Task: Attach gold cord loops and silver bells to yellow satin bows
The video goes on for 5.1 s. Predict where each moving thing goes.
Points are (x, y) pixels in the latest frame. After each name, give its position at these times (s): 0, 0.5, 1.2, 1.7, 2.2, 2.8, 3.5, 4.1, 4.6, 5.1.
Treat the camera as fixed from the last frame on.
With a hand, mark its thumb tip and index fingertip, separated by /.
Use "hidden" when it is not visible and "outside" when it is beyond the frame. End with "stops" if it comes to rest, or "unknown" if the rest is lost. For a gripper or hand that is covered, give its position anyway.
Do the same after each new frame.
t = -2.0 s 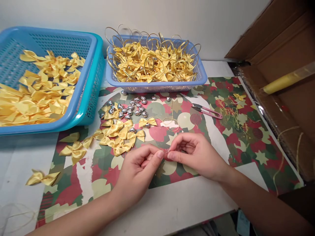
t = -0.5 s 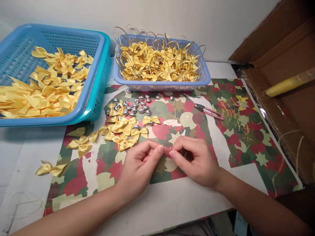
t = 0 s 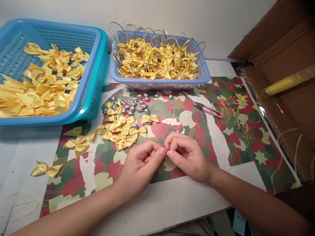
left hand: (166, 147)/(161, 164) (166, 148)/(160, 164) (165, 149)/(160, 164) (164, 148)/(159, 165) (164, 148)/(160, 165) (166, 149)/(163, 163) (165, 150)/(167, 161) stops
right hand: (167, 154)/(178, 162) (167, 154)/(178, 161) (166, 155)/(177, 162) (167, 155)/(178, 161) (166, 155)/(177, 161) (167, 154)/(178, 161) (169, 155)/(178, 163) (169, 158)/(178, 162) (173, 152)/(172, 158) (172, 152)/(175, 157)

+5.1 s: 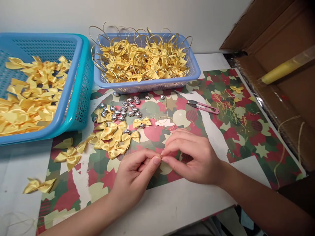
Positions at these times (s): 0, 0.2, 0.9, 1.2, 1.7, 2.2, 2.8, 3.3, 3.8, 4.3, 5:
left hand: (158, 157)/(162, 167) (158, 158)/(161, 168) (158, 157)/(163, 167) (158, 155)/(160, 168) (159, 155)/(161, 168) (161, 154)/(161, 165) (158, 151)/(158, 162) (159, 152)/(153, 168) (158, 153)/(153, 168) (157, 153)/(154, 167) (158, 153)/(161, 163)
right hand: (164, 156)/(166, 162) (165, 156)/(167, 163) (163, 157)/(165, 162) (162, 157)/(165, 162) (162, 156)/(160, 158) (161, 154)/(161, 155) (163, 160)/(173, 172) (160, 160)/(176, 170) (160, 162)/(174, 170) stops

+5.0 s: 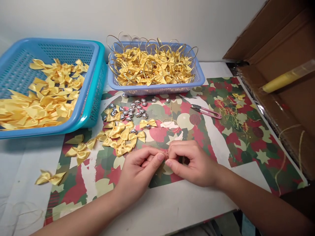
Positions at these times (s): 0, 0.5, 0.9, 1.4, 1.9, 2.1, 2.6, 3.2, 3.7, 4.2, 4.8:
left hand: (163, 153)/(166, 162) (161, 154)/(163, 165) (162, 153)/(160, 168) (162, 153)/(160, 167) (162, 152)/(160, 166) (162, 152)/(160, 167) (162, 152)/(159, 167) (162, 153)/(160, 167) (161, 153)/(159, 166) (161, 153)/(161, 166) (162, 154)/(163, 165)

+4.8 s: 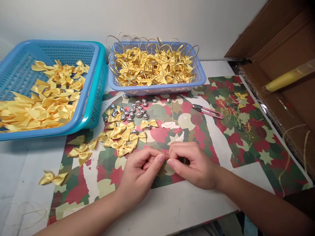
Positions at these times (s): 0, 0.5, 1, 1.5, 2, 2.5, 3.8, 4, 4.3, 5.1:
right hand: (168, 162)/(182, 171) (169, 162)/(182, 170) (168, 161)/(181, 170) (169, 161)/(181, 171) (168, 161)/(181, 170) (168, 161)/(181, 170) (168, 161)/(181, 170) (166, 163)/(179, 172) (165, 159)/(167, 164) (166, 152)/(165, 149)

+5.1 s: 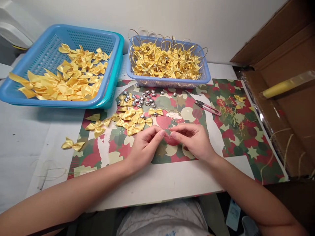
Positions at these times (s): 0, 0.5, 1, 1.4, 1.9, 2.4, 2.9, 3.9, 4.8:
left hand: (166, 131)/(164, 141) (166, 132)/(165, 144) (163, 133)/(164, 144) (165, 135)/(162, 147) stops
right hand: (169, 133)/(169, 132) (168, 135)/(168, 137) (169, 136)/(171, 142) (169, 138)/(172, 144) stops

